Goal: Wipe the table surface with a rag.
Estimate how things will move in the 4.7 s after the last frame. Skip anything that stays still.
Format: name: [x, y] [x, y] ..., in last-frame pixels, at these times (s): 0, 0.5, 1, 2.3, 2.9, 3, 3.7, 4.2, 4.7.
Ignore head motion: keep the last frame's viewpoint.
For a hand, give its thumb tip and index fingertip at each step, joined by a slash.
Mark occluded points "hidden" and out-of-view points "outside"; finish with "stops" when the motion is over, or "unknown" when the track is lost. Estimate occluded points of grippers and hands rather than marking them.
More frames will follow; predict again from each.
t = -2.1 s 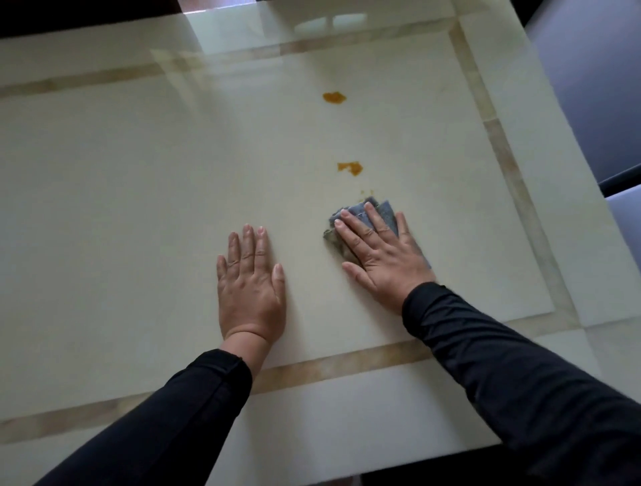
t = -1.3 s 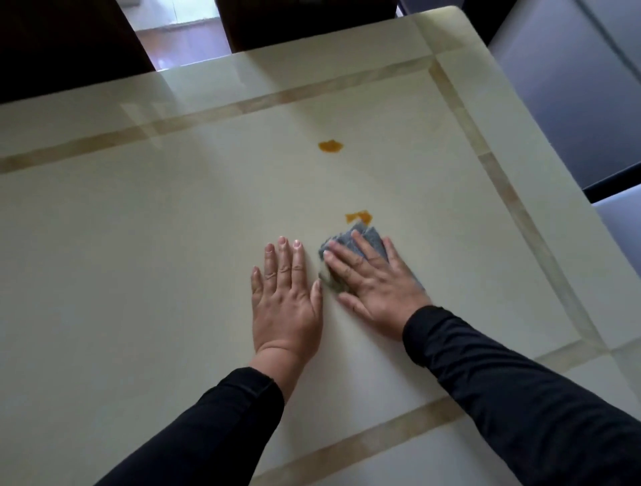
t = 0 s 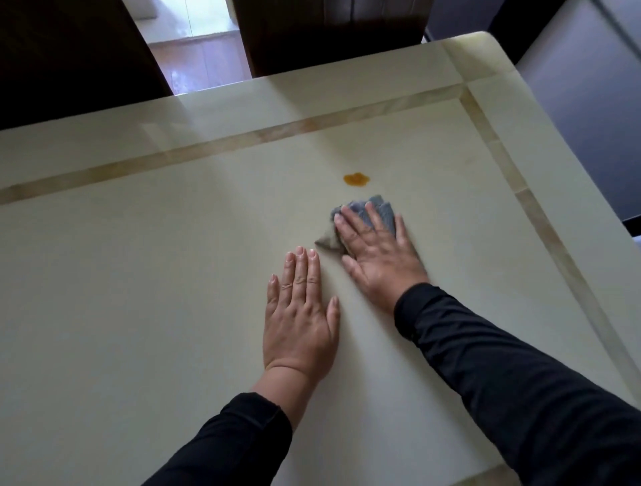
blue-gray rag: [361, 224] [353, 230] [339, 173] [406, 233] [302, 276] [287, 312] [263, 352] [272, 405] [210, 434]
left hand: [331, 297]/[308, 255] [313, 247]/[303, 211] [305, 244]/[288, 206] [291, 264]/[287, 225] [214, 373]/[196, 331] [213, 373]/[196, 331] [211, 373]/[195, 330] [182, 453]/[150, 411] outside/[101, 467]
right hand: [344, 259]/[340, 220] [330, 265]/[328, 224] [320, 202]/[318, 163] [380, 253]/[394, 214] [275, 310]/[278, 262] [270, 360]/[259, 310] [239, 402]/[240, 342] [258, 461]/[244, 402] outside/[180, 436]

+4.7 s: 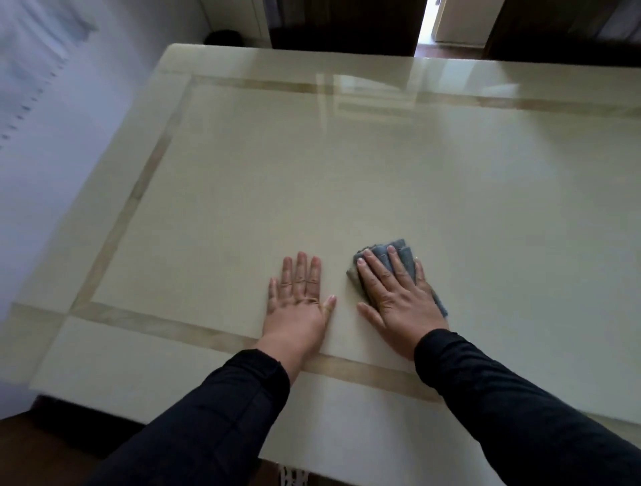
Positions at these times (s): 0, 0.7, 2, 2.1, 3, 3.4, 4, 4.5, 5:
blue-gray rag: [387, 269] [335, 238] [150, 266] [163, 242] [79, 247] [50, 276] outside outside outside
left hand: [330, 294]/[310, 255] [251, 285]/[233, 243] [159, 283]/[166, 244] [155, 286]/[160, 246] [90, 275]/[115, 243] [84, 277]/[110, 248] [54, 288]/[71, 269] [46, 316]/[67, 289] [29, 335]/[33, 316]
right hand: [360, 304]/[363, 262] [339, 252]/[366, 222] [200, 300]/[213, 261] [218, 261]/[239, 229] [152, 276]/[161, 241] [118, 309]/[118, 272] [75, 297]/[79, 257] [50, 357]/[55, 308] [63, 346]/[62, 306]

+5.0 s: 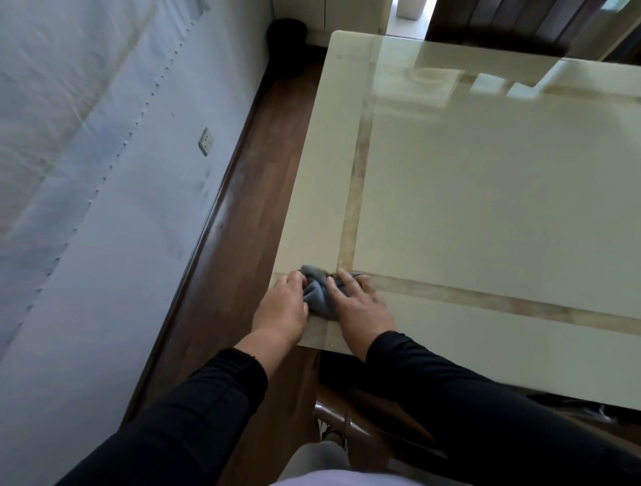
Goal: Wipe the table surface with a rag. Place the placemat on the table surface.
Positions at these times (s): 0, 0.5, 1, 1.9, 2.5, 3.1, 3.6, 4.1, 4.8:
blue-gray rag: [322, 291] [311, 312] [315, 314] [374, 398] hidden hidden hidden hidden hidden
left hand: [307, 300]/[302, 284] [311, 320]/[309, 279] [306, 325]/[300, 281] outside outside unknown
right hand: [344, 310]/[330, 274] [328, 340]/[324, 301] [320, 341]/[316, 298] outside unknown

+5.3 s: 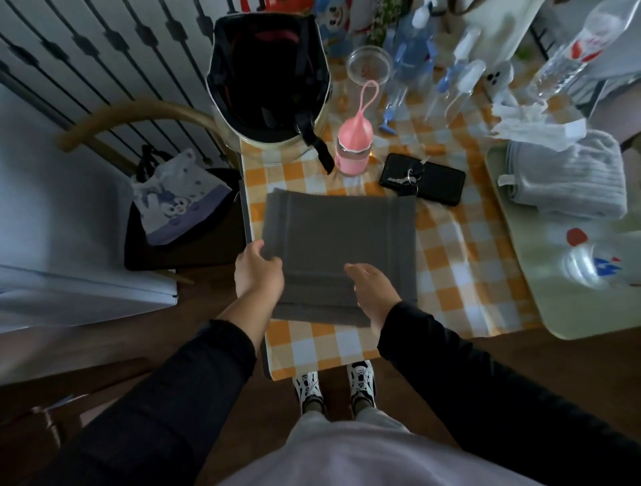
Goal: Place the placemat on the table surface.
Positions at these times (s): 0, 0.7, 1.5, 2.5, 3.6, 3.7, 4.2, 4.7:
stack of gray placemats: [339, 256] [338, 256] [345, 256] [270, 276] outside outside outside outside
left hand: [270, 254]/[259, 236] [269, 262]/[243, 253] [296, 249]/[280, 248] [207, 320]/[215, 311] outside outside unknown
right hand: [348, 265]/[344, 273] [329, 268]/[348, 269] [321, 267]/[335, 271] [248, 281]/[264, 252] outside outside unknown

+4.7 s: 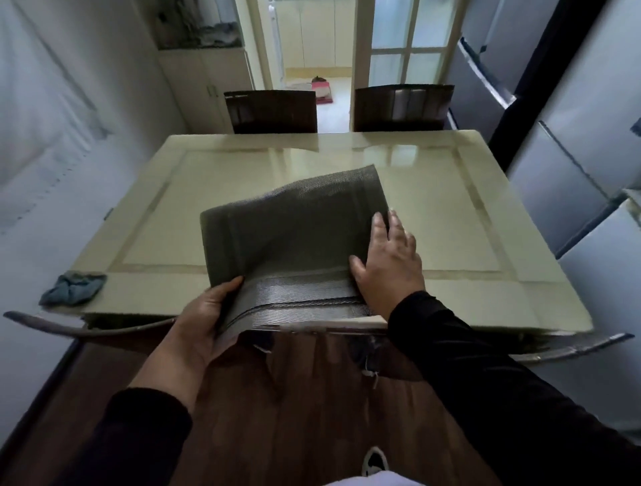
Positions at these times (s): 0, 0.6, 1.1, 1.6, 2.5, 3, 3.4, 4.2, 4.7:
stack of gray placemats: [298, 253] [307, 219] [303, 223] [301, 232] [285, 225] stops
gray woven placemat: hidden hidden hidden hidden [338, 211] [405, 228] [423, 233] [428, 241] [429, 241]
left hand: [244, 281]/[260, 283] [269, 213]/[274, 219] [273, 204]/[273, 201] [265, 210]/[258, 213] [296, 198]/[294, 207] [368, 216]/[367, 222] [384, 228]/[382, 236] [379, 240]/[378, 243] [382, 240]/[380, 243]
right hand: [353, 251]/[381, 212] [358, 209]/[377, 195] [341, 206]/[351, 189] [341, 208]/[349, 204] [394, 210]/[393, 209] [463, 229]/[464, 229] [483, 236]/[486, 237] [492, 251]/[496, 252] [493, 251]/[496, 252]

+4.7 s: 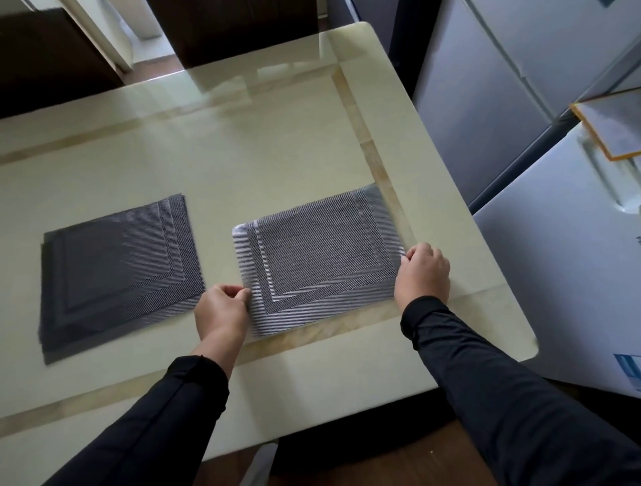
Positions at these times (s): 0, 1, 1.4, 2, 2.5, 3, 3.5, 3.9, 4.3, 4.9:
gray woven placemat: hidden hidden hidden [108, 270] [111, 272] [96, 272] [55, 278] [16, 306] outside outside
left hand: [246, 287]/[245, 292] [278, 323]/[286, 287] [255, 325]/[261, 292] [56, 330]/[38, 327] [60, 325]/[37, 325] [5, 316]/[18, 332] outside outside outside outside
right hand: [406, 257]/[410, 256] [369, 275]/[374, 254] [352, 275]/[360, 253] [181, 288]/[201, 271] [167, 291]/[198, 273] [169, 288]/[188, 270] [148, 274]/[177, 268] [121, 289]/[119, 287] [57, 318]/[57, 317] [10, 367]/[12, 370]

